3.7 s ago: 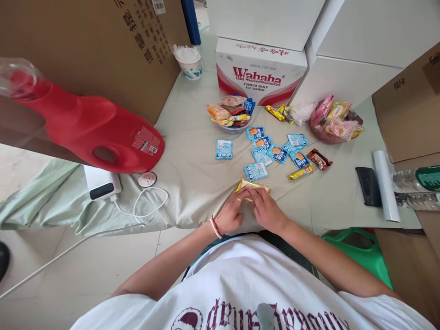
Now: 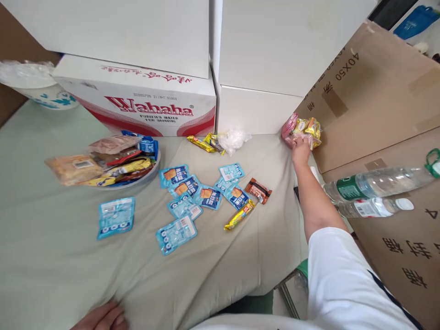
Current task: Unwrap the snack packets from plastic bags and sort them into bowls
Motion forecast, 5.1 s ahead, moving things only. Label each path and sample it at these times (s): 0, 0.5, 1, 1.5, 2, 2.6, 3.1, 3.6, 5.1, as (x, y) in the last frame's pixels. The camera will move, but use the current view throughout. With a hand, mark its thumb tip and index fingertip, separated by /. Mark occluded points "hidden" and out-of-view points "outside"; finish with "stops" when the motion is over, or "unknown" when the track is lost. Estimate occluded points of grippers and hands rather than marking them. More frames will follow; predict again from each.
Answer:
pink bowl of snacks: (300, 133) (297, 115) hidden hidden hidden hidden hidden hidden (304, 114)
white paper cup with teal pattern: (45, 91) (45, 91) (45, 91) (45, 91) (45, 91) (45, 91) (45, 91) (39, 94) (200, 261)
small wad of crumpled plastic: (232, 140) (232, 140) (232, 140) (232, 140) (248, 141) (258, 141) stops
large wad of crumpled plastic: (24, 73) (24, 73) (24, 73) (24, 73) (24, 73) (24, 73) (24, 73) (14, 78) (202, 243)
red-brown snack packet: (258, 191) (258, 191) (258, 191) (206, 185) (192, 188) stops
long yellow snack bar: (239, 215) (239, 215) (239, 215) (206, 230) (203, 223) stops
yellow snack bar: (200, 144) (200, 144) (200, 144) (200, 144) (200, 144) (186, 161) (180, 168) stops
yellow and black snack bars: (214, 142) (214, 142) (214, 142) (214, 142) (214, 142) (198, 154) (203, 162) stops
light blue snack packet: (115, 217) (115, 217) (115, 217) (150, 195) (154, 198) stops
light blue snack packet: (176, 235) (176, 235) (176, 235) (193, 220) (184, 212) stops
right hand: (294, 141)/(293, 142) (286, 117)/(286, 114) (276, 166)/(275, 161) (208, 197)/(214, 181) (247, 142)/(248, 142) (199, 156)/(203, 148) (254, 205)/(255, 193) (263, 213)/(261, 203) (196, 256)/(197, 246)

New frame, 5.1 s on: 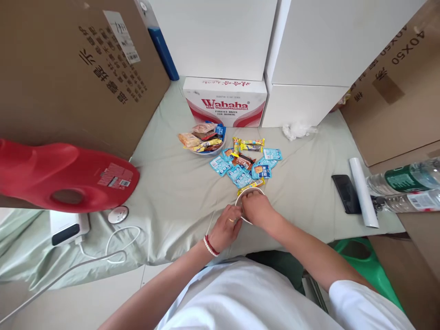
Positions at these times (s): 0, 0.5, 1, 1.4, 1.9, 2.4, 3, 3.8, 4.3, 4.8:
clear plastic bowl: (206, 142) (206, 142) (206, 142) (206, 142) (206, 142) (206, 142) (206, 141) (248, 158) (242, 182) (235, 214)
white paper cup with teal pattern: (250, 204) (245, 203) (219, 203) (227, 205) (259, 205) (318, 137) (314, 127) stops
large wad of crumpled plastic: (250, 197) (293, 172) (274, 140) (265, 126) stops
left hand: (239, 220)/(245, 219) (233, 215)/(241, 218) (210, 217)/(220, 216) (216, 218)/(224, 220) (246, 217)/(251, 221) (202, 212)/(203, 205) (212, 159)/(208, 150) (229, 158)/(225, 162) unknown
right hand: (245, 205)/(245, 201) (289, 173)/(291, 167) unknown

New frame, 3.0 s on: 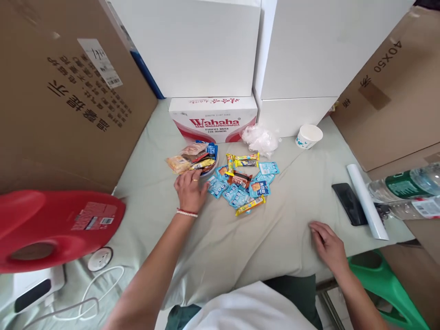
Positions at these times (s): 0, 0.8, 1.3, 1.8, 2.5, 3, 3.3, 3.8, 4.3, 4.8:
clear plastic bowl: (199, 162) (245, 177) (241, 206) (236, 245) (309, 179) stops
clear plastic sheet: hidden hidden hidden hidden hidden hidden hidden hidden (280, 227) (248, 239)
left hand: (207, 180)/(202, 171) (225, 179)/(221, 184) unknown
right hand: (314, 230)/(308, 225) (314, 232)/(308, 226) (314, 232)/(309, 225) (303, 264)/(283, 233) (315, 197)/(304, 190) (248, 128)/(249, 131) (269, 124)/(270, 128) (232, 133)/(236, 136) (281, 219)/(284, 218) (247, 251)/(249, 232)

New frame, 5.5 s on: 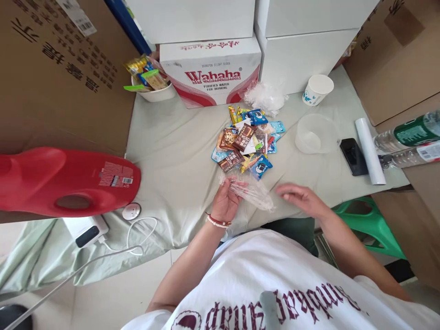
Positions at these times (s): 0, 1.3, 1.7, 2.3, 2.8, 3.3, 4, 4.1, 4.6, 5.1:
clear plastic sheet: (252, 192) (260, 196) (262, 195) (259, 206) (256, 206) (258, 210) stops
brown snack packet with white label: (230, 161) (230, 161) (230, 161) (230, 161) (230, 161) (230, 161) (230, 161) (230, 161) (230, 161) (224, 167)
left hand: (231, 178)/(235, 179) (240, 191)/(238, 192) (222, 205)/(228, 202) (238, 203)/(239, 196) (233, 198)/(225, 179) (218, 217)/(214, 192) (235, 209)/(229, 188) (236, 209)/(229, 188) (238, 212)/(229, 188) unknown
right hand: (282, 198)/(276, 191) (278, 174)/(281, 177) (295, 185)/(302, 183) (268, 181)/(269, 171) (286, 176)/(282, 172) (276, 207)/(275, 185) (291, 170)/(284, 168) (274, 155)/(267, 153) (247, 144)/(244, 132) (229, 167)/(228, 162)

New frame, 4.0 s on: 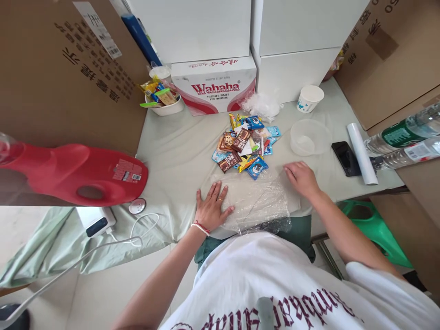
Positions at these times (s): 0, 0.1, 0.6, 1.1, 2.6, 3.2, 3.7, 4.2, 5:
clear plastic sheet: (256, 204) (256, 204) (256, 204) (256, 204) (256, 204) (256, 204) (256, 204) (242, 204) (244, 196)
brown snack packet with white label: (241, 140) (241, 140) (242, 140) hidden (293, 179) (252, 190) (244, 201) (244, 201) (248, 200)
right hand: (284, 169)/(278, 168) (268, 155)/(263, 154) (244, 145)/(241, 134) (227, 167)/(227, 162) (297, 186)/(299, 174) (257, 198)/(255, 185) (253, 215)/(247, 195) (269, 204)/(265, 206) (242, 178)/(239, 175)

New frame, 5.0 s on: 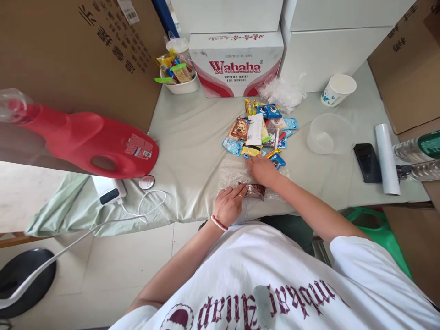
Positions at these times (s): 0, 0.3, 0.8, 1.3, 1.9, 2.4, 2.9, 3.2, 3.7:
clear plastic sheet: (252, 187) (251, 186) (240, 189) (243, 190) (261, 193) (253, 192) (243, 188) (246, 184) (321, 136)
brown snack packet with white label: (254, 192) (253, 191) (244, 190) (242, 191) (253, 192) (250, 191) (243, 188) (247, 184) (322, 136)
left hand: (240, 199)/(249, 188) (240, 198)/(248, 188) (216, 188)/(225, 185) (233, 187)/(228, 189) (248, 203)/(254, 192) (249, 204)/(256, 195) (223, 206)/(231, 201) (228, 200)/(233, 198) (231, 200)/(236, 195)
right hand: (250, 169)/(247, 165) (250, 174)/(248, 174) (248, 202)/(241, 198) (248, 203)/(240, 201) (277, 194)/(277, 187) (262, 193)/(260, 191) (244, 200)/(240, 183) (250, 184)/(245, 174) (324, 125)/(325, 133)

